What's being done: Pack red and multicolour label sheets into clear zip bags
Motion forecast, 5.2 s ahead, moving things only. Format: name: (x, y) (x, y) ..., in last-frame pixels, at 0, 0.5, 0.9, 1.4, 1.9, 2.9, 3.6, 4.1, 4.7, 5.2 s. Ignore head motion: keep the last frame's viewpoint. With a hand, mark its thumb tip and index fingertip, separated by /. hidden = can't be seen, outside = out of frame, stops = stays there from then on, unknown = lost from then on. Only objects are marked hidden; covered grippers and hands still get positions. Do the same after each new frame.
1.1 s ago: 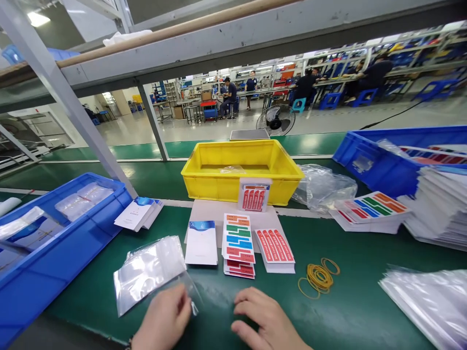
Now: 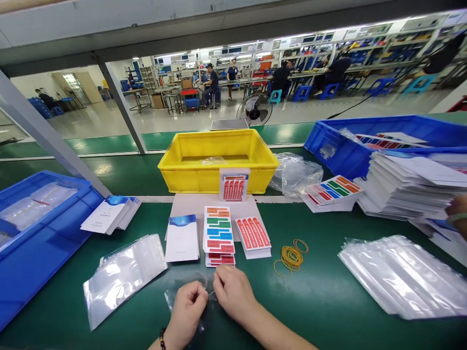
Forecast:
clear zip bag: (188, 297) (198, 303) (187, 315) (177, 331) (222, 310) (222, 310) (222, 310) (222, 310) (223, 307) (224, 305)
white and blue leaflet: (182, 238) (182, 238) (182, 238) (178, 240) (194, 288) (195, 269) (197, 268) (194, 267) hidden hidden
multicolour label sheet: (218, 229) (218, 229) (218, 229) (218, 229) (215, 230) (213, 289) (213, 294) (211, 261) (212, 272) (251, 236)
red label sheet: (252, 233) (252, 233) (252, 233) (252, 233) (252, 233) (252, 233) (248, 231) (210, 297) (214, 309) (230, 257)
left hand: (209, 289)/(200, 304) (199, 291)/(205, 291) (196, 300)/(197, 314) (181, 288)/(202, 296) (191, 305)/(204, 280) (208, 276)/(219, 284) (207, 277)/(214, 288) (202, 274)/(219, 287) (220, 299)/(227, 304) (215, 291)/(217, 290)
right hand: (218, 276)/(218, 289) (215, 292)/(208, 298) (210, 283)/(210, 289) (193, 257)/(187, 262) (222, 251)/(216, 231) (243, 270)/(236, 268) (263, 240)/(251, 236) unknown

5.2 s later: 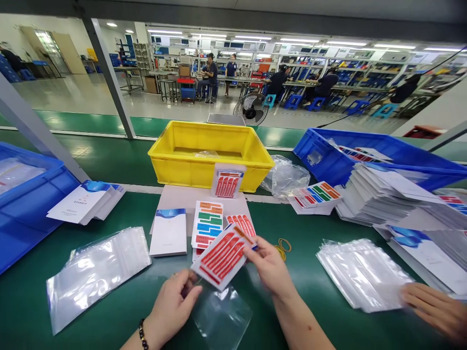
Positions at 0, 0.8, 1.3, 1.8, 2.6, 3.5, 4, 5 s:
clear zip bag: (221, 316) (234, 313) (229, 298) (221, 311) (213, 319) stops
multicolour label sheet: (243, 235) (241, 237) (222, 251) (215, 289) (210, 295) (210, 291) hidden hidden
red label sheet: (222, 257) (230, 262) (222, 283) (217, 322) (213, 325) stops
clear zip bag: hidden hidden hidden hidden (101, 274) (100, 269) (172, 291) (189, 280)
left hand: (202, 290)/(204, 289) (217, 289)/(213, 301) (214, 282)/(213, 293) (209, 276)/(204, 276) (214, 281)/(209, 288) (102, 281)/(97, 291) (189, 298)/(186, 317) (203, 275)/(188, 292)
right hand: (241, 250)/(238, 248) (243, 247)/(239, 247) (230, 264)/(224, 251) (226, 283)/(214, 269) (215, 281)/(217, 289) (221, 270)/(219, 273) (199, 297)/(189, 273) (208, 282)/(207, 277)

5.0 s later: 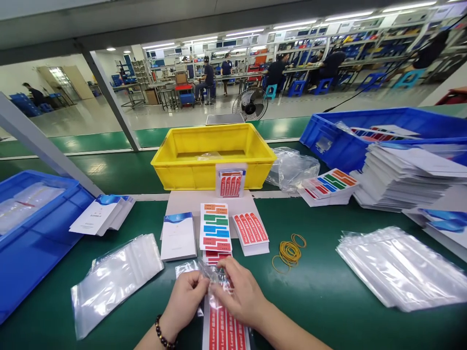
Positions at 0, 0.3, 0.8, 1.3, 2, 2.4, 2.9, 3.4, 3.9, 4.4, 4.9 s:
clear zip bag: (198, 282) (204, 283) (200, 303) (190, 321) (246, 310) stops
white and blue leaflet: (179, 235) (179, 235) (179, 235) (176, 238) (192, 287) (197, 293) (196, 261) (197, 263) (197, 263) (193, 259) (191, 259)
multicolour label sheet: (215, 227) (215, 227) (215, 227) (215, 227) (216, 228) (214, 229) (216, 290) (216, 290) (215, 292) (212, 293) (217, 323)
red label sheet: (250, 228) (250, 228) (250, 228) (250, 228) (250, 228) (250, 228) (250, 228) (248, 228) (247, 228) (254, 231) (215, 284)
left hand: (213, 277)/(200, 294) (206, 277)/(208, 283) (200, 297)/(201, 308) (191, 295)/(202, 299) (185, 286)/(199, 275) (192, 291)/(205, 287) (207, 271)/(222, 281) (211, 278)/(216, 283) (208, 279)/(213, 283) (206, 277)/(212, 281) (199, 268)/(216, 276)
right hand: (218, 283)/(218, 279) (222, 289)/(214, 294) (210, 276)/(208, 281) (182, 260)/(184, 260) (224, 213)/(224, 207) (223, 208)/(222, 208) (228, 251)/(230, 256) (247, 227)/(258, 223) (243, 235)/(253, 229) (258, 229)/(267, 226) (219, 275)/(231, 282)

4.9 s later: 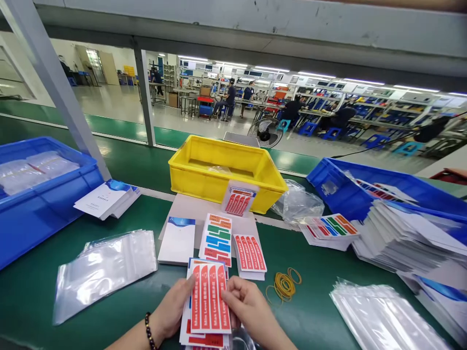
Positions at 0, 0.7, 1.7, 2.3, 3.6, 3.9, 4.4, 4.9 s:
clear zip bag: (242, 339) (215, 325) (214, 329) (213, 328) (218, 328) stops
white and blue leaflet: (190, 264) (251, 266) hidden hidden hidden hidden hidden hidden
multicolour label sheet: (206, 339) hidden (217, 309) (213, 305) hidden hidden hidden hidden
red label sheet: (210, 297) (225, 278) (215, 341) (214, 338) (210, 348) (204, 344) stops
clear zip bag: hidden hidden (112, 271) (112, 271) (112, 271) (113, 262) (156, 300) (171, 305)
left hand: (200, 276)/(213, 289) (211, 301)/(212, 294) (211, 292)/(209, 302) (212, 290)/(205, 295) (133, 260)/(135, 258) (117, 269)/(105, 280) (163, 303)/(155, 323) (194, 283)/(187, 304)
right hand: (219, 289)/(227, 299) (240, 268)/(238, 263) (223, 292)/(222, 301) (221, 300)/(217, 295) outside/(180, 305) outside/(180, 305) (187, 318)/(182, 292) (198, 311)/(187, 289)

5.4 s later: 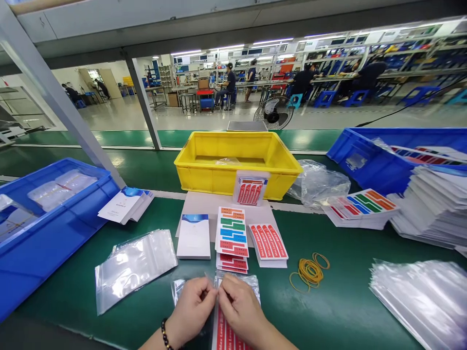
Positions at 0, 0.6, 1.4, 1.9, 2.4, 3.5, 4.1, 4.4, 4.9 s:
clear zip bag: (196, 294) (201, 302) (181, 326) (254, 306) (254, 306) (254, 306) (254, 306) (254, 306) (230, 306)
white and blue leaflet: (194, 235) (194, 235) (191, 236) (182, 264) (210, 306) (208, 254) (231, 259) (243, 261) (278, 248)
multicolour label sheet: (232, 230) (232, 230) (232, 230) (232, 230) (229, 232) (225, 289) (222, 314) (227, 322) (267, 231)
red label sheet: (268, 241) (268, 241) (268, 241) (268, 241) (268, 241) (266, 240) (224, 278) (225, 287) (246, 249)
left hand: (217, 287)/(208, 303) (205, 279)/(208, 286) (198, 292)/(191, 305) (166, 256)/(191, 267) (206, 299)/(223, 294) (225, 266)/(226, 274) (212, 258)/(232, 266) (228, 283)/(237, 279) (228, 297)/(235, 307)
right hand: (221, 286)/(225, 304) (225, 294)/(211, 292) (193, 258)/(186, 244) (186, 281)/(187, 288) (231, 252)/(229, 238) (269, 257)/(267, 252) (236, 303)/(224, 295) (247, 274)/(241, 260) (269, 246)/(267, 240)

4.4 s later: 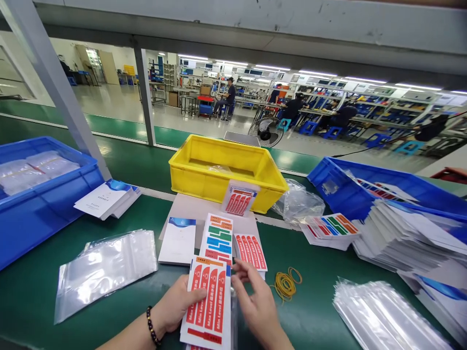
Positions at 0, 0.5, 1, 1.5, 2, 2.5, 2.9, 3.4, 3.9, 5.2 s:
clear zip bag: (234, 321) (214, 318) (215, 324) (210, 327) (211, 327) (209, 331) (209, 329) (216, 325) stops
white and blue leaflet: (228, 271) (262, 260) (255, 264) hidden hidden hidden hidden hidden hidden hidden
multicolour label sheet: (205, 334) (253, 243) (239, 249) (217, 312) (213, 305) (211, 310) (213, 307) (212, 314) hidden hidden
red label sheet: (207, 297) (232, 259) (229, 276) (206, 343) (210, 340) (208, 344) (207, 341) (211, 340) stops
clear zip bag: hidden hidden hidden hidden hidden (111, 269) (111, 269) (113, 265) (174, 291) (201, 300)
left hand: (211, 292)/(219, 289) (208, 307)/(214, 318) (209, 303)/(217, 311) (208, 295)/(211, 301) (208, 287)/(202, 294) (211, 295)/(206, 301) (206, 294)/(208, 287) (118, 268)/(106, 278) (185, 292)/(178, 308) (199, 279)/(197, 293)
right hand: (230, 284)/(225, 270) (254, 257)/(252, 251) (245, 265)/(241, 262) (221, 302)/(219, 308) (220, 298)/(218, 291) (215, 295)/(216, 304) (219, 292)/(215, 293) (229, 286)/(225, 284) (202, 307)/(194, 285) (214, 300)/(203, 299)

